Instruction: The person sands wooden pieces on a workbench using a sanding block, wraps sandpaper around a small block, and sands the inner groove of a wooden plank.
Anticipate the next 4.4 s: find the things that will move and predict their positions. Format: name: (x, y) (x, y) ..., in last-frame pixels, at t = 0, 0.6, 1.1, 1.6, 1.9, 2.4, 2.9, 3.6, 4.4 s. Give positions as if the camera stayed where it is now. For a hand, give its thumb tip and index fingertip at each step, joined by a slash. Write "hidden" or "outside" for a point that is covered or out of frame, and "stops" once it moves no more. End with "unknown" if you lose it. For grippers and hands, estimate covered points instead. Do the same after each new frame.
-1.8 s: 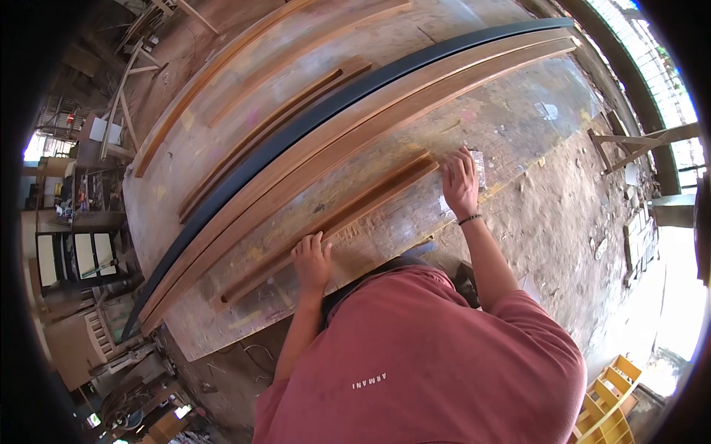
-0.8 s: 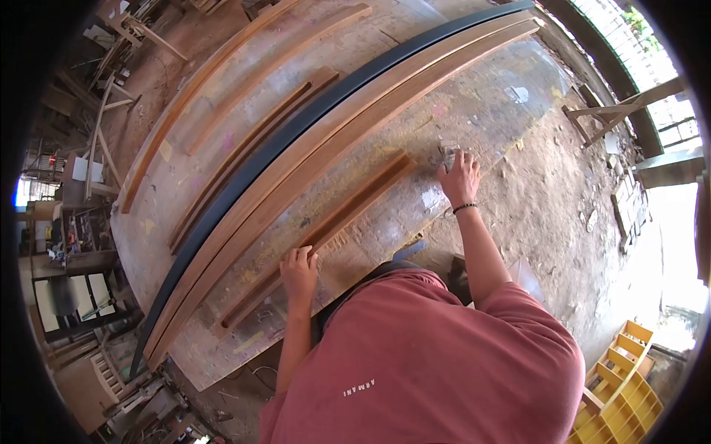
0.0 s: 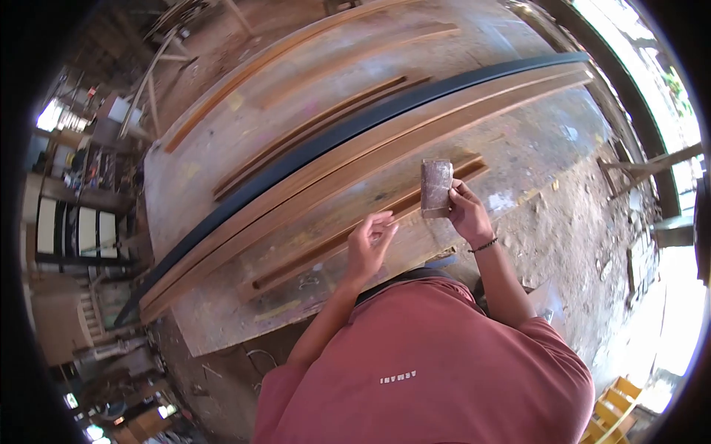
small wooden sanding block: (437, 186) (307, 258) (257, 299) (242, 319) (240, 326) (263, 327) (311, 328) (336, 333) (342, 318)
worn sandpaper sheet: (437, 188) (305, 260) (255, 302) (239, 321) (238, 329) (261, 330) (311, 331) (337, 336) (343, 321)
left hand: (394, 227)/(388, 215) (305, 267)/(303, 256) (262, 305)/(255, 300) (254, 320)/(247, 316) (251, 327)/(245, 324) (276, 327)/(267, 315) (320, 336)/(308, 316) (343, 339)/(332, 319) (334, 318)/(331, 309)
right hand: (453, 190)/(443, 181) (317, 261)/(317, 247) (261, 297)/(259, 288) (238, 319)/(245, 313) (240, 328)/(247, 319) (263, 329)/(267, 322) (321, 321)/(318, 313) (340, 326)/(345, 317) (340, 320)/(346, 313)

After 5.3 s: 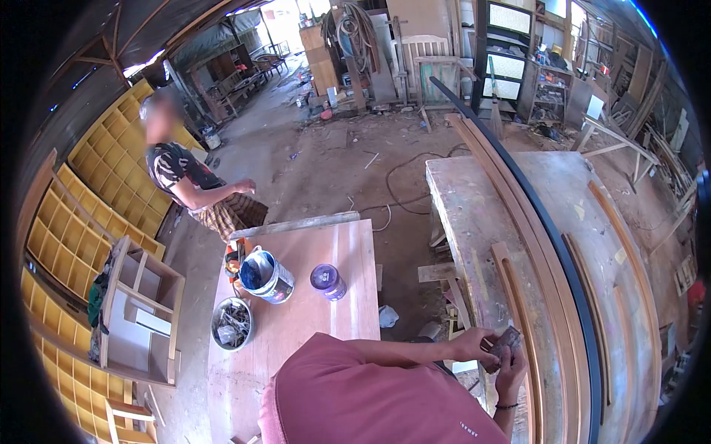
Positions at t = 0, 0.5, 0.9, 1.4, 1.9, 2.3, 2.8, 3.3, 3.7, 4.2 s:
worn sandpaper sheet: (503, 346) (501, 343) (507, 342) (512, 339) (520, 333) (521, 342) (519, 345) (517, 349) stops
left hand: (495, 361)/(501, 340) (493, 359)/(497, 340) (498, 357)/(503, 337) (501, 352)/(506, 333) (504, 346)/(510, 324) (493, 351)/(512, 327) (486, 356)/(509, 335) (484, 357)/(505, 335) (484, 354)/(503, 332) (484, 351)/(504, 328)
right hand: (507, 348)/(505, 353) (503, 346)/(502, 352) (505, 348)/(506, 354) (509, 344)/(514, 345) (524, 336)/(533, 328) (508, 348)/(510, 337) (503, 350)/(508, 339) (500, 352)/(503, 343) (498, 348)/(501, 345) (497, 345)/(500, 341)

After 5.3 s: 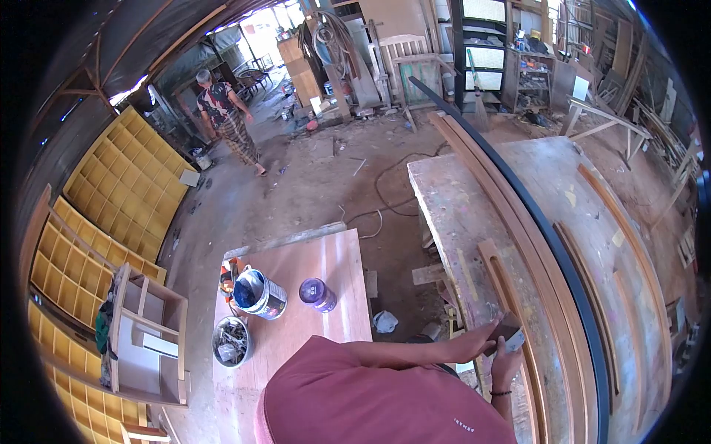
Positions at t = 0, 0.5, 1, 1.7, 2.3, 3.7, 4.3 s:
small wooden sanding block: (502, 332) (501, 329) (495, 332) (494, 348) (494, 347) (510, 343) (523, 344)
worn sandpaper sheet: (514, 341) (519, 343) (503, 355) (492, 375) (494, 381) (498, 368) (516, 354)
left hand: (492, 343)/(499, 311) (494, 336)/(501, 309) (486, 336)/(499, 309) (483, 354)/(505, 334) (486, 353)/(503, 333) (496, 346)/(516, 328) (508, 342)/(534, 329)
right hand: (501, 338)/(507, 338) (506, 340)/(511, 335) (500, 351)/(516, 333) (490, 365)/(499, 345) (493, 361)/(494, 355) (502, 358)/(506, 342) (542, 353)/(509, 353)

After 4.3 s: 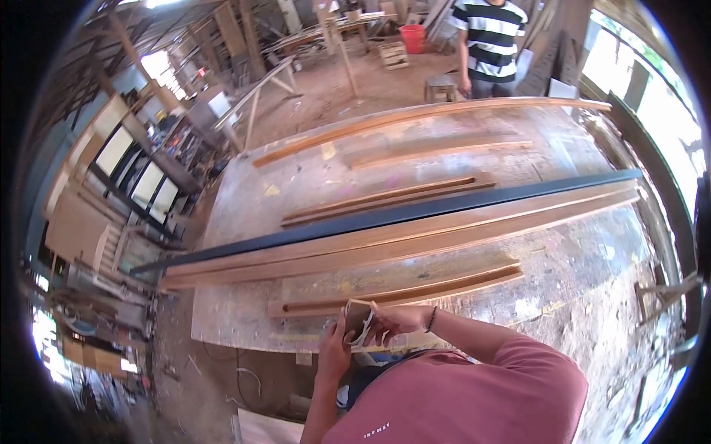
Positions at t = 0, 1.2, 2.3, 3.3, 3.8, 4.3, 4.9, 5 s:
small wooden sanding block: (357, 321) (390, 323) (381, 322) (334, 303) (318, 312) (324, 320) (314, 319) (310, 320)
worn sandpaper sheet: (366, 330) (387, 329) (378, 326) (327, 308) (319, 314) (324, 320) (315, 319) (313, 320)
left hand: (351, 335)/(344, 308) (383, 341)/(384, 331) (362, 320)/(366, 326) (315, 300)/(327, 302) (326, 316)/(318, 313) (324, 328)/(324, 325) (314, 329)/(315, 325) (310, 329)/(314, 324)
right hand: (372, 303)/(364, 334) (400, 330)/(399, 327) (382, 329)/(382, 317) (330, 312)/(329, 296) (324, 325)/(326, 308) (323, 337)/(328, 327) (320, 335)/(326, 327) (318, 333)/(325, 327)

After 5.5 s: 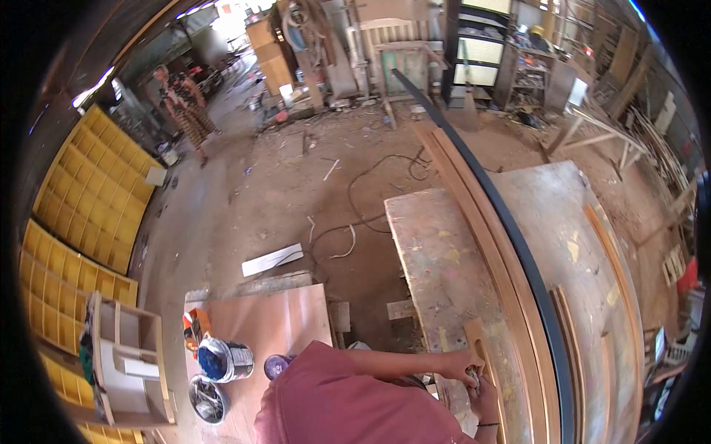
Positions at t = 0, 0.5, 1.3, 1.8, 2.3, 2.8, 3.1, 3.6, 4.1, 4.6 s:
small wooden sanding block: (472, 376) (455, 374) (451, 381) (453, 381) (457, 381) (457, 388) (451, 386) (459, 381) (481, 383) (497, 396)
worn sandpaper sheet: (472, 377) (455, 374) (451, 381) (453, 381) (457, 381) (457, 388) (451, 386) (459, 381) (481, 383) (497, 399)
left hand: (471, 387)/(475, 375) (456, 379)/(454, 369) (451, 387)/(449, 377) (452, 386)/(450, 378) (453, 387)/(450, 379) (452, 383)/(449, 378) (449, 386)/(454, 378) (453, 386)/(459, 380) (470, 384)/(479, 381) (474, 359)/(494, 330)
right hand: (468, 388)/(473, 379) (452, 382)/(456, 371) (451, 388)/(454, 377) (453, 391)/(457, 381) (452, 391)/(455, 385) (459, 388)/(458, 385) (456, 390)/(459, 385) (458, 391)/(463, 385) (477, 389)/(485, 383) (489, 402)/(505, 397)

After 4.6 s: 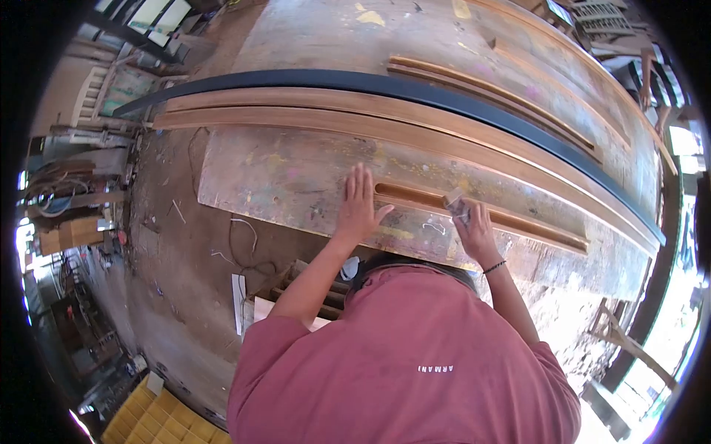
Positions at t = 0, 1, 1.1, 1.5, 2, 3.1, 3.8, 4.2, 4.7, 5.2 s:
small wooden sanding block: (457, 208) (391, 189) (393, 190) (390, 190) (386, 192) (414, 198) (433, 201) (403, 192) (404, 194) (414, 199)
worn sandpaper sheet: (459, 210) (393, 192) (396, 194) (391, 190) (387, 193) (415, 200) (436, 202) (404, 192) (405, 194) (417, 199)
right hand: (456, 220)/(465, 200) (401, 203)/(401, 181) (405, 205)/(400, 187) (406, 198)/(399, 185) (396, 203)/(394, 187) (430, 212)/(423, 196) (454, 217)/(447, 203) (426, 207)/(419, 197) (420, 205)/(414, 192) (431, 207)/(426, 195)

